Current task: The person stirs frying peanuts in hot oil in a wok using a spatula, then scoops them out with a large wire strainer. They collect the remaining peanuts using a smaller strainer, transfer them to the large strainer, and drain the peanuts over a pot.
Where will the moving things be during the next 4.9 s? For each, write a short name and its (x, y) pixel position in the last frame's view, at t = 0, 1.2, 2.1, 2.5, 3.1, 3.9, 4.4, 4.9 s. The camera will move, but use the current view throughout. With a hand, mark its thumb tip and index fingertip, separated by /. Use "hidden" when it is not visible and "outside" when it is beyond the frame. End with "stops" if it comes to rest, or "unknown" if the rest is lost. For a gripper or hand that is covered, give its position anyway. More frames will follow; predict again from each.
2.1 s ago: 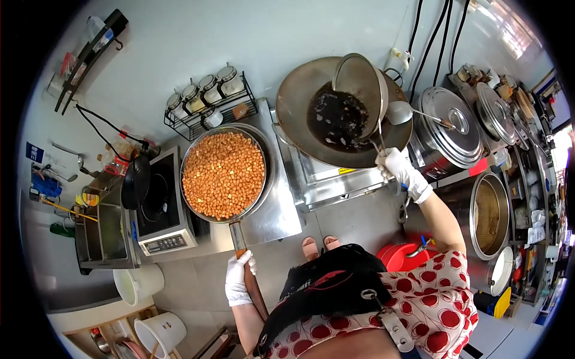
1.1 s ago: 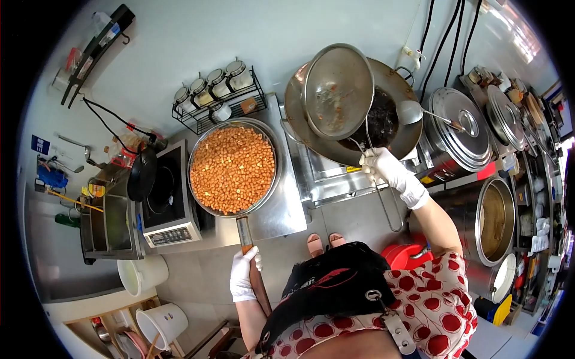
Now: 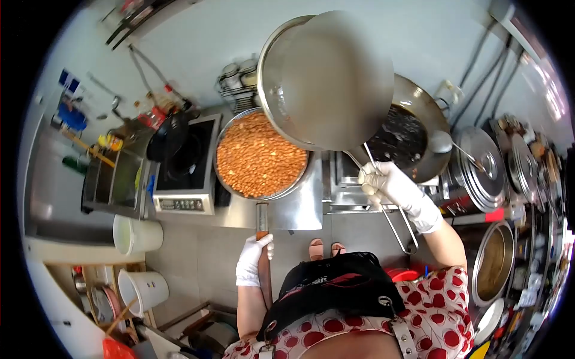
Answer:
large wire strainer with wooden handle: (261, 154) hidden (269, 153) (268, 154) (266, 153) (271, 152) stops
fine mesh strainer with wire handle: (316, 83) (410, 126) (388, 107) (388, 107) (401, 102) (419, 123) (418, 122) (422, 107)
batch of fried peanuts: (261, 154) hidden (269, 154) (268, 154) (266, 154) (271, 153) stops
right hand: (364, 177)/(363, 183) (436, 169)/(434, 171) (388, 171)/(387, 174) (392, 172)/(390, 175) (406, 172)/(406, 175) (420, 191)/(417, 194) (418, 190)/(416, 193) (431, 182)/(428, 185)

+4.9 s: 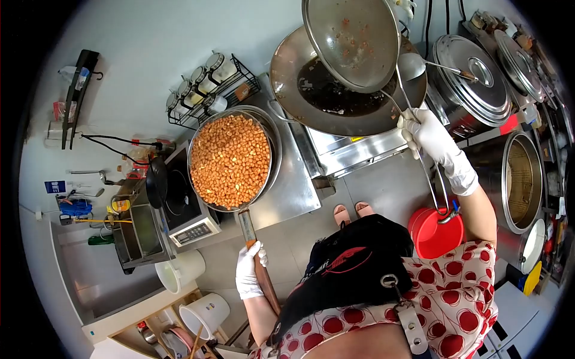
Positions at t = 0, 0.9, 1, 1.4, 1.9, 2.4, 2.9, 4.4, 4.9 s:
fine mesh strainer with wire handle: (351, 38) (342, 6) (344, 12) (349, 26) (361, 53) (355, 78) (268, 114) (274, 146) (274, 146)
left hand: (259, 242)/(260, 247) (259, 243)/(260, 249) (260, 243)/(261, 249) (262, 243)/(262, 248) (245, 245)/(246, 248) (233, 243)/(234, 245) (243, 253)/(243, 254) (231, 243)/(230, 242) (233, 244)/(232, 243)
right hand: (405, 123)/(403, 128) (401, 86)/(398, 97) (401, 90)/(398, 101) (401, 101)/(400, 111) (382, 139)/(379, 146) (365, 176)/(361, 182) (315, 190)/(315, 196) (215, 228)/(214, 234) (216, 232)/(218, 236)

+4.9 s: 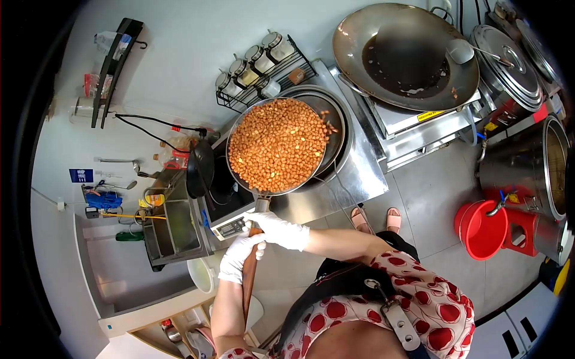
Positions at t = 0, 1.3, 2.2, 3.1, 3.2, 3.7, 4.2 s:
right hand: (247, 218)/(248, 224) (245, 214)/(249, 226) (248, 234)/(241, 224) (247, 240)/(242, 229) stops

